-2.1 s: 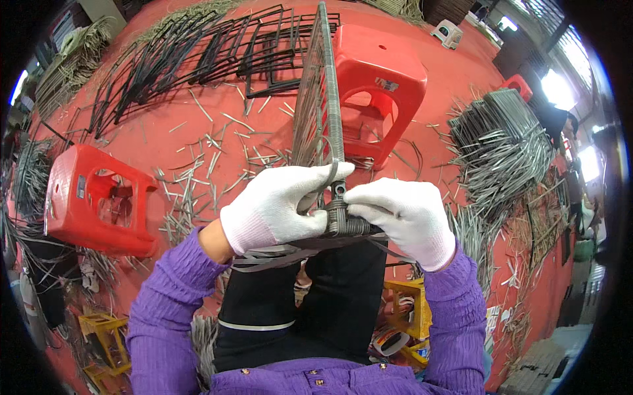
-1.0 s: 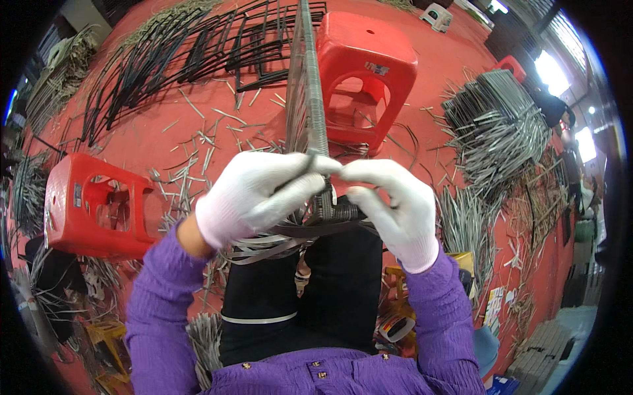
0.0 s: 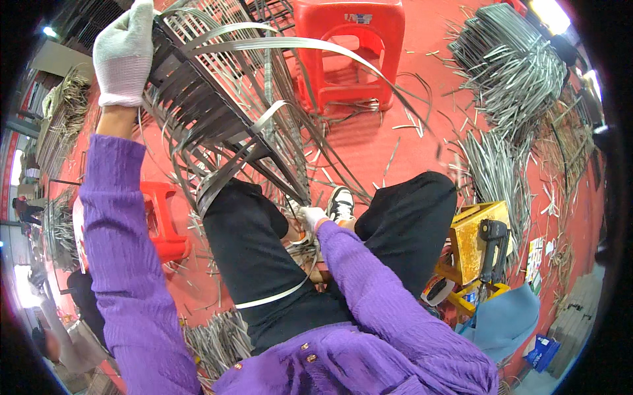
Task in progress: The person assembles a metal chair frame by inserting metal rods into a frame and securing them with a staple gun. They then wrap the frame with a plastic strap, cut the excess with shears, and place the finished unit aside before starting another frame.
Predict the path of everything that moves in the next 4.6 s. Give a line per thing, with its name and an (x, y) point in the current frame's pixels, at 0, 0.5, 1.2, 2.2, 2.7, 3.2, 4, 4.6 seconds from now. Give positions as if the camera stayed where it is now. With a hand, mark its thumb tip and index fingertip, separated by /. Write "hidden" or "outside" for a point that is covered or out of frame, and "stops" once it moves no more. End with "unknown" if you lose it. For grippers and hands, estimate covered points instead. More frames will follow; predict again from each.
woven chair frame: (228, 99) (243, 113) (232, 111) (202, 172) (217, 165) (230, 163) (247, 166) (241, 175)
long gray plastic strap: hidden hidden (222, 141) (199, 224) (208, 220) (200, 268) (183, 295) (180, 300)
left hand: outside/(150, 25) (191, 73)/(200, 82) (237, 154)/(269, 168) (214, 242)/(237, 261) (224, 243)/(248, 260) (223, 291)/(257, 263) (206, 315)/(237, 307) (216, 306)/(240, 312)
right hand: (299, 213)/(300, 214) (302, 228)/(302, 229) (268, 206)/(257, 213) (230, 291)/(210, 279) (245, 219)/(236, 216) (269, 246)/(266, 251) (443, 154)/(421, 139) (487, 265)/(499, 257)

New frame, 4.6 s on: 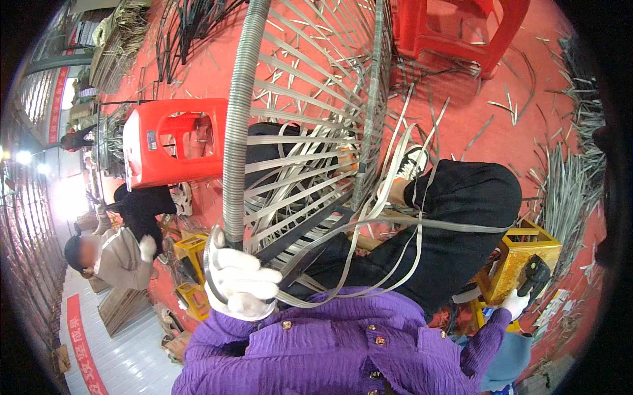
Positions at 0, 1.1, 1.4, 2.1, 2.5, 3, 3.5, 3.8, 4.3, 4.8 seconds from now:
woven chair frame: (305, 133) (294, 142) (288, 139) (303, 130) (335, 115) (360, 92) (369, 78) (344, 96) (358, 131) (329, 165)
black staple gun: (534, 278) (373, 204) (361, 201) (434, 181) (552, 258) (529, 286) stops
metal shears: hidden hidden hidden hidden hidden hidden hidden (456, 255) (492, 276) (401, 241)
long gray plastic strap: (211, 272) (219, 288) (216, 287) (214, 274) (199, 239) (213, 221) (240, 179) (263, 151) (308, 155) (275, 182)
left hand: (245, 289)/(270, 288) (274, 307)/(280, 303) (275, 310)/(279, 306) (264, 303)/(275, 297) (219, 267)/(250, 265) (189, 233)/(209, 203) (270, 205)/(283, 203) (327, 205)/(294, 205) (326, 223)/(326, 218) (336, 223)/(319, 236)
right hand: (516, 291)/(529, 290) (409, 244)/(415, 238) (406, 241)/(424, 239) (474, 253)/(481, 241) (542, 277)/(556, 263) (474, 245)/(483, 237) (446, 183)/(450, 183) (457, 264)/(454, 253) (461, 315)/(479, 273) (389, 312)/(394, 248)

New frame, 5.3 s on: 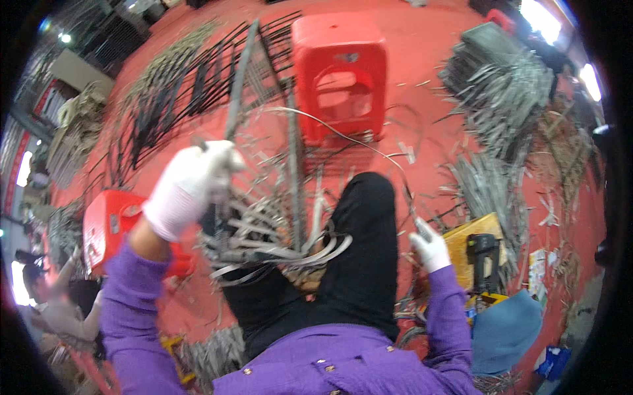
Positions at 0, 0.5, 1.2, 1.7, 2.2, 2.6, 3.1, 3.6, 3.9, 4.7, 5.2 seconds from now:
woven chair frame: (259, 158) (363, 220) (298, 184) (303, 146) (303, 146) (303, 146) (303, 146) (291, 155) (260, 128) (225, 91) (233, 76)
metal shears: (417, 225) hidden hidden hidden (397, 218) (397, 218) (397, 218) hidden hidden hidden hidden
long gray plastic strap: (201, 145) (360, 168) (264, 74) (419, 120) (463, 84) hidden hidden hidden hidden hidden hidden
left hand: (232, 148)/(235, 173) (370, 192)/(382, 178) outside/(153, 17) unknown
right hand: (405, 236)/(414, 221) (415, 165)/(344, 71) (257, 147)/(263, 171) outside (556, 177)/(551, 170) (542, 251)/(542, 252) (549, 220)/(559, 208) (305, 246)/(315, 220) (220, 137)/(234, 123) outside outside

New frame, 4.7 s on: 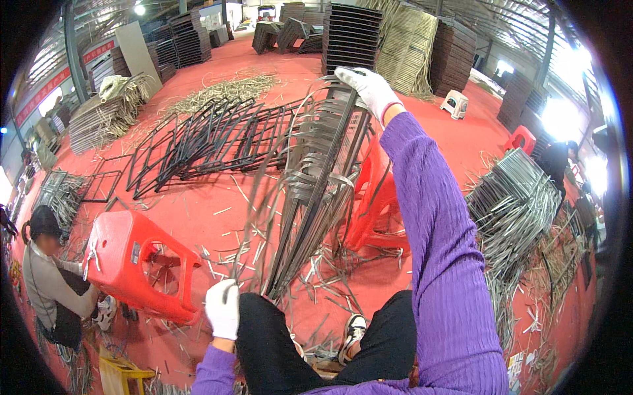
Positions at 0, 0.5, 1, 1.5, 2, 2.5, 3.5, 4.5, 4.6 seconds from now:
woven chair frame: (312, 188) (320, 173) (282, 176) (277, 250) (288, 261) (299, 268) (304, 261) (451, 154) (464, 163)
left hand: (234, 289)/(230, 282) (296, 251)/(282, 243) (224, 236)/(208, 225) (215, 259)/(209, 238) (251, 276)/(254, 250) (274, 276)/(264, 263) (302, 246)/(305, 243) unknown
right hand: (336, 70)/(335, 75) (338, 75)/(334, 83) (350, 53)/(338, 64) (399, 187)/(384, 188) (419, 230)/(404, 226) (415, 252)/(401, 245) (390, 312)/(396, 297) (369, 307)/(371, 298) (371, 306)/(372, 296)

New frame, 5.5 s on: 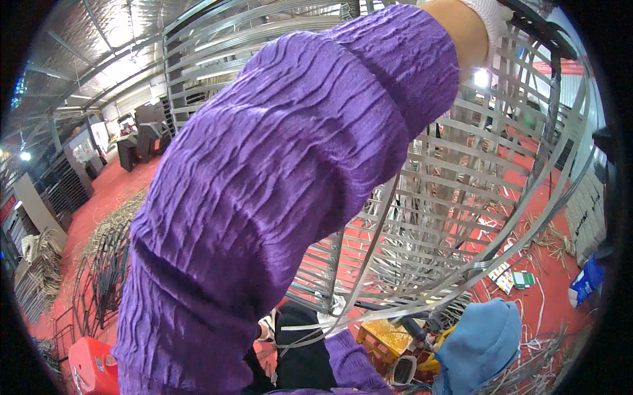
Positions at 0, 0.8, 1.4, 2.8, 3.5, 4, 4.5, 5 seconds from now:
woven chair frame: (425, 178) (400, 241) (362, 162) (377, 125) (383, 143) stops
left hand: outside/(499, 4) outside (223, 354)/(238, 314) (292, 131)/(303, 124) (214, 269)/(220, 272) (169, 327)/(173, 325) (164, 316)/(167, 315) (201, 299)/(199, 300)
right hand: (325, 298)/(321, 292) (388, 351)/(395, 343) (432, 306)/(423, 306) (440, 153)/(445, 159) (356, 281)/(355, 282) (290, 271)/(288, 272) (227, 217)/(224, 210) (233, 215)/(233, 208)

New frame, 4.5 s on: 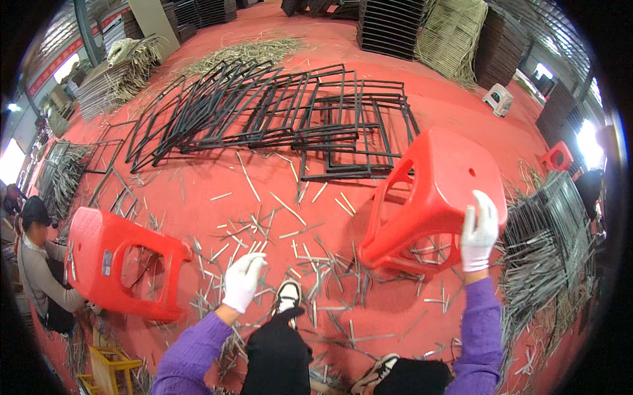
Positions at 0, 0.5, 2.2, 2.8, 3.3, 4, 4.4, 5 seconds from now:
bare black metal frame: (302, 109) (302, 109) (331, 126) (329, 121) (341, 139) (342, 151) (366, 174) (354, 223)
left hand: (258, 261)/(262, 256) (309, 221)/(305, 217) (337, 131)/(328, 129) (307, 91)/(300, 94) (317, 138)/(307, 144) (362, 225)/(345, 230) (386, 246)/(379, 261) (321, 230)/(320, 241)
right hand: (473, 209)/(477, 195) (471, 202)/(470, 186) (477, 210)/(485, 194) (467, 198)/(469, 187) (469, 202)/(465, 183) (456, 212)/(466, 185) (479, 213)/(489, 191) (452, 311)/(456, 300)

